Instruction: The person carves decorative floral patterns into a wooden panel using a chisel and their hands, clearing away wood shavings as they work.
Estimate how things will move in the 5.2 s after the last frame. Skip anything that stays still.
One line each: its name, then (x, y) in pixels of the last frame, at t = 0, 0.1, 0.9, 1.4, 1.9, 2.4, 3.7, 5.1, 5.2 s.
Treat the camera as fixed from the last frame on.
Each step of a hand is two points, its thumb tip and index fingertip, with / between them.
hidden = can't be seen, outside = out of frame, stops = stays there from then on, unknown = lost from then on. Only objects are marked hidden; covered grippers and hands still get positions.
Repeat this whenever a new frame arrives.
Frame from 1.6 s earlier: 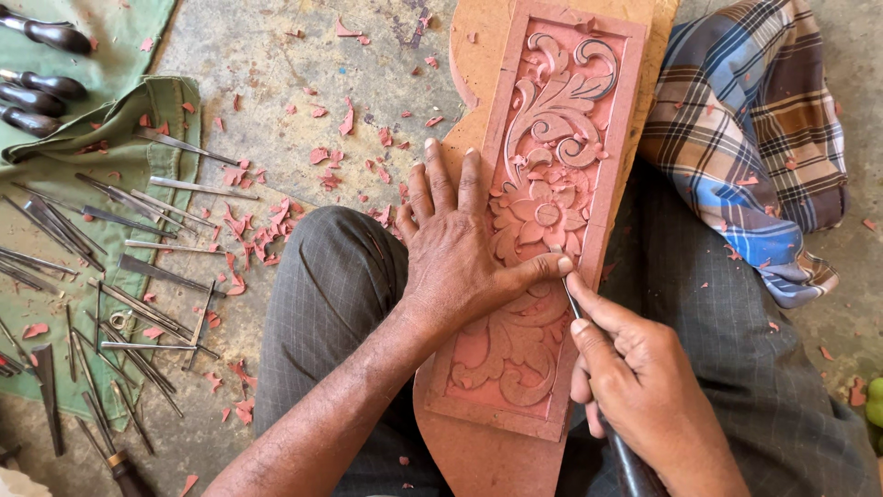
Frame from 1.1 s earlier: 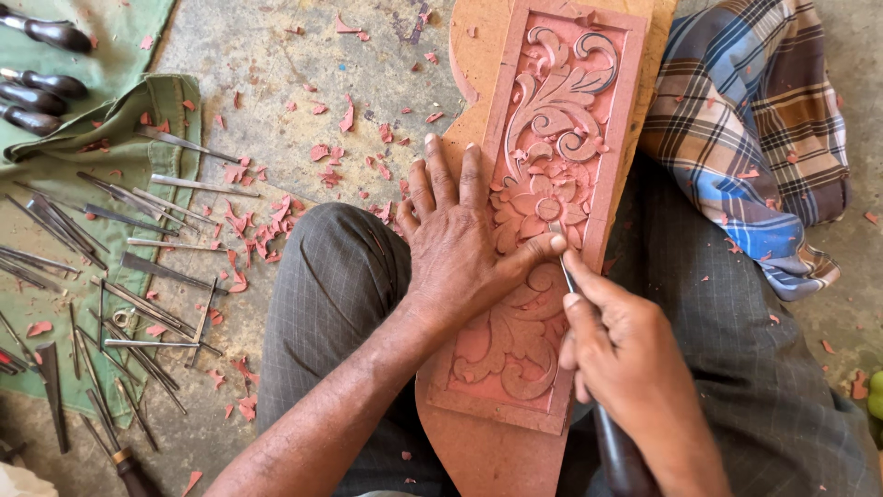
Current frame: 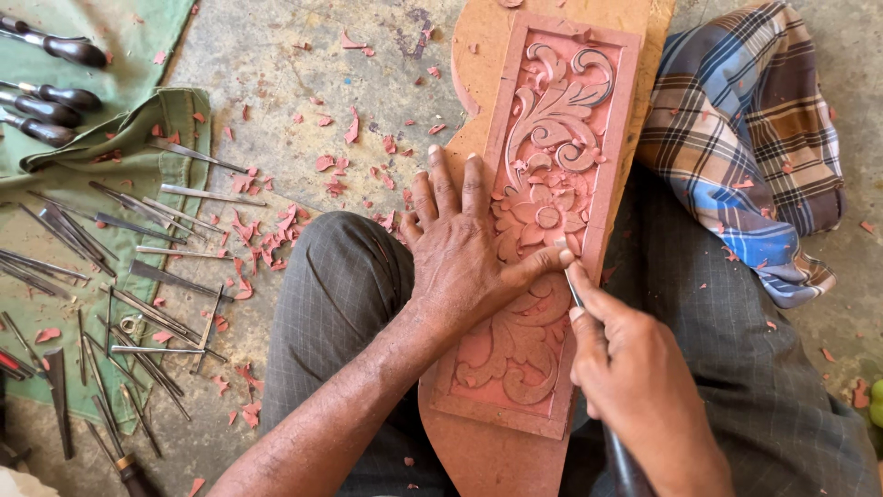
carving chisel with dark wooden handle: (600, 380) (596, 382) (731, 309) (598, 376) (593, 372) (596, 372) (578, 360) (624, 355) (666, 349)
left hand: (564, 259)/(466, 158) (563, 254)/(465, 156) (563, 259)/(464, 160) (564, 276)/(455, 165) (562, 254)/(460, 162) (562, 280)/(461, 163) (555, 247)/(461, 161) stops
right hand: (566, 308)/(564, 261) (568, 306)/(571, 261) (669, 262)/(657, 192) (574, 328)/(572, 274) (562, 313)/(557, 264) (573, 320)/(574, 258) (551, 301)/(551, 248) (581, 294)/(573, 240) (604, 287)/(581, 240)

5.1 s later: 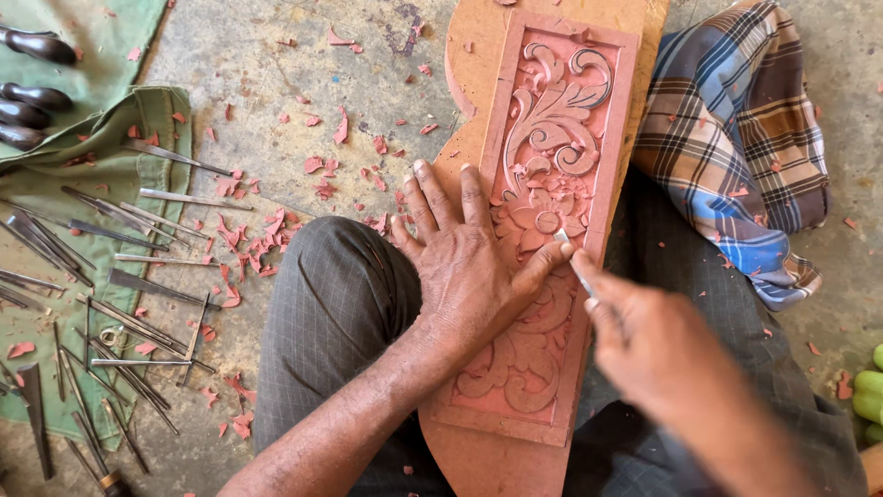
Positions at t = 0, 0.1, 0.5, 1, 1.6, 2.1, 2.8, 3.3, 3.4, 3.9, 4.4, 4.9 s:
carved pink floral wooden panel: (535, 235) (533, 235) (544, 255) (544, 255) (544, 255) (544, 255) (537, 245) (513, 221) (515, 223) (534, 246) (548, 233) (525, 227)
carving chisel with dark wooden handle: (635, 359) (677, 352) (809, 260) outside (830, 425) (814, 488) (838, 475) (808, 477) (806, 480) (693, 459) (631, 389) (586, 380)
left hand: (569, 252)/(458, 167) (570, 254)/(458, 168) (549, 320)/(471, 199) (651, 418)/(640, 288) outside/(516, 415) (361, 308)/(325, 345) (509, 305)/(406, 228) (502, 203)/(442, 172) (501, 207)/(445, 179) (490, 247)/(477, 188) (507, 311)/(429, 194) (554, 303)/(439, 185)
right hand: (591, 298)/(581, 244) (613, 291)/(588, 243) (766, 237)/(733, 166) outside (825, 435)/(824, 400) (839, 456)/(831, 424) (827, 476)/(823, 437) (800, 474)/(795, 446) (793, 472)/(785, 445) (685, 467)/(673, 451) (618, 382)/(615, 331) (583, 378)/(564, 322)

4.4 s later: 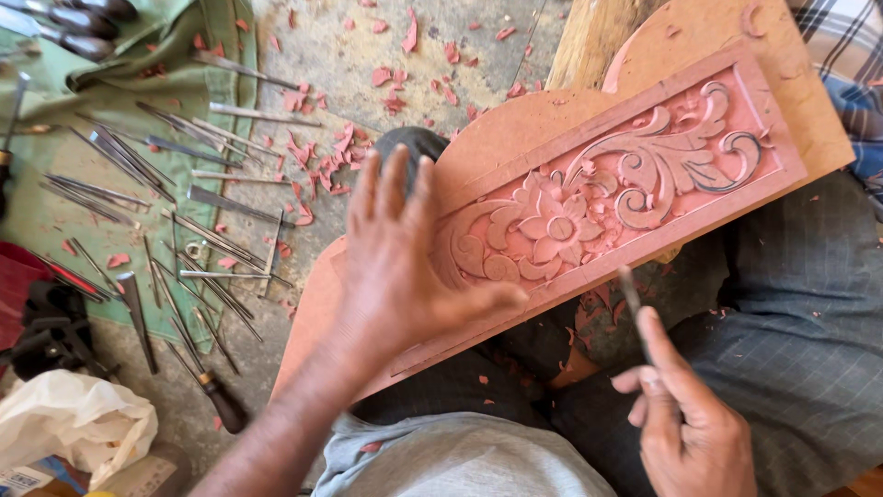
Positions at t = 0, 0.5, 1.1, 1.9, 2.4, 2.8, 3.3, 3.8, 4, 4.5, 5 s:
carved pink floral wooden panel: (566, 214) (535, 208) (530, 205) (522, 207) (519, 211) (518, 212) (519, 214) (527, 213) (526, 211) (516, 214) (516, 208)
carving chisel with dark wooden handle: (662, 387) (608, 378) (605, 378) (591, 364) (601, 379) (604, 382) (586, 381) (618, 325) (622, 362) (621, 376) (587, 370)
left hand: (514, 304)/(417, 162) (572, 298)/(428, 152) (565, 290)/(432, 159) (558, 279)/(431, 164) (559, 297)/(434, 170) (555, 295)/(434, 171) (553, 285)/(432, 172) (554, 277)/(436, 169) (559, 293)/(437, 171) (555, 293)/(431, 170) (554, 281)/(430, 171)
right hand: (647, 376)/(647, 318) (604, 372)/(585, 309) (604, 382)/(574, 308) (582, 367)/(562, 291) (600, 376)/(570, 303) (590, 375)/(567, 310) (572, 381)/(558, 305) (613, 325)/(599, 245) (617, 350)/(591, 283) (590, 357)/(572, 304) (575, 362)/(560, 290)

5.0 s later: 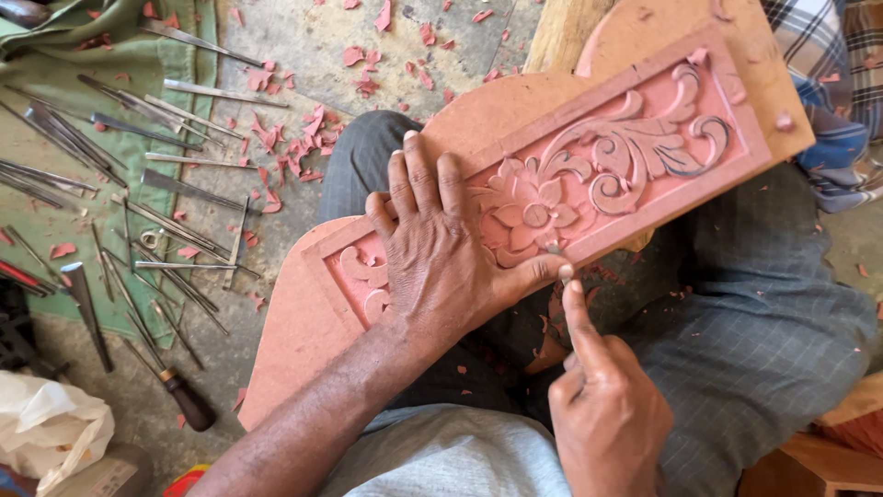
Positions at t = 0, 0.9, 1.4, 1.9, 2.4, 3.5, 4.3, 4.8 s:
carving chisel with dark wooden handle: (593, 367) (619, 344) (619, 358) (608, 372) (621, 330) (648, 362) (594, 326) (637, 361)
left hand: (568, 278)/(443, 153) (566, 263)/(429, 153) (571, 282)/(432, 153) (567, 274)/(427, 152) (566, 269)/(429, 153) (566, 283)/(435, 153) (563, 259)/(437, 152) (565, 285)/(433, 153)
right hand: (581, 357)/(573, 284) (599, 330)/(580, 264) (609, 347)/(589, 278) (590, 367)/(575, 291) (609, 315)/(587, 245) (611, 340)/(591, 282) (593, 320)/(586, 246) (619, 343)/(589, 282)

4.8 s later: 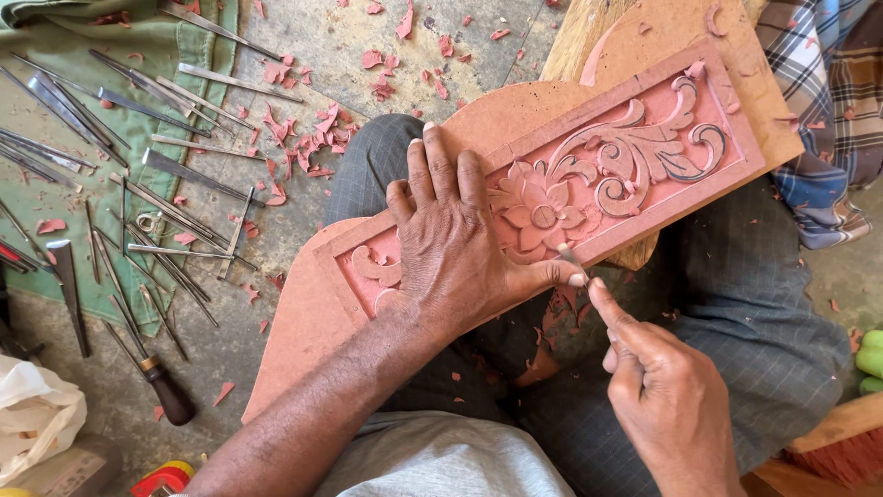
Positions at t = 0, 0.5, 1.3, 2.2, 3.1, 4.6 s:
carving chisel with dark wooden handle: (642, 359) (656, 365) (615, 358) (605, 355) (664, 364) (644, 363)
left hand: (578, 282)/(458, 147) (577, 281)/(459, 150) (572, 268)/(460, 153) (574, 264)/(461, 151) (575, 281)/(456, 149) (569, 277)/(458, 150)
right hand: (623, 342)/(599, 282) (631, 352)/(602, 286) (596, 348)/(585, 281) (587, 334)/(587, 265) (634, 346)/(603, 283) (609, 342)/(596, 284)

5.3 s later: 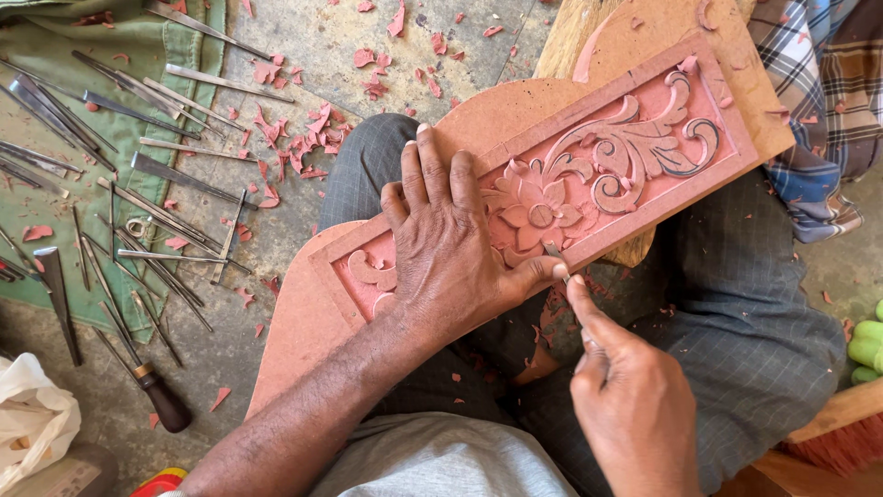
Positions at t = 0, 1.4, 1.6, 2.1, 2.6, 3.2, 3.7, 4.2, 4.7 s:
carving chisel with dark wooden handle: (613, 362) (603, 370) (600, 367) (626, 364) (611, 377) (640, 352) (678, 321) (609, 372) (614, 364)
left hand: (561, 268)/(455, 154) (558, 258)/(453, 155) (554, 254)/(456, 159) (568, 286)/(450, 152) (576, 285)/(451, 155) (578, 263)/(452, 155) (557, 230)/(459, 154) (576, 284)/(455, 155) (573, 273)/(451, 161)
right hand: (588, 343)/(577, 280) (574, 349)/(567, 271) (567, 347)/(565, 267) (610, 352)/(600, 280) (594, 366)/(578, 294) (617, 344)/(585, 273) (656, 301)/(641, 228) (599, 373)/(579, 296) (598, 358)/(580, 283)

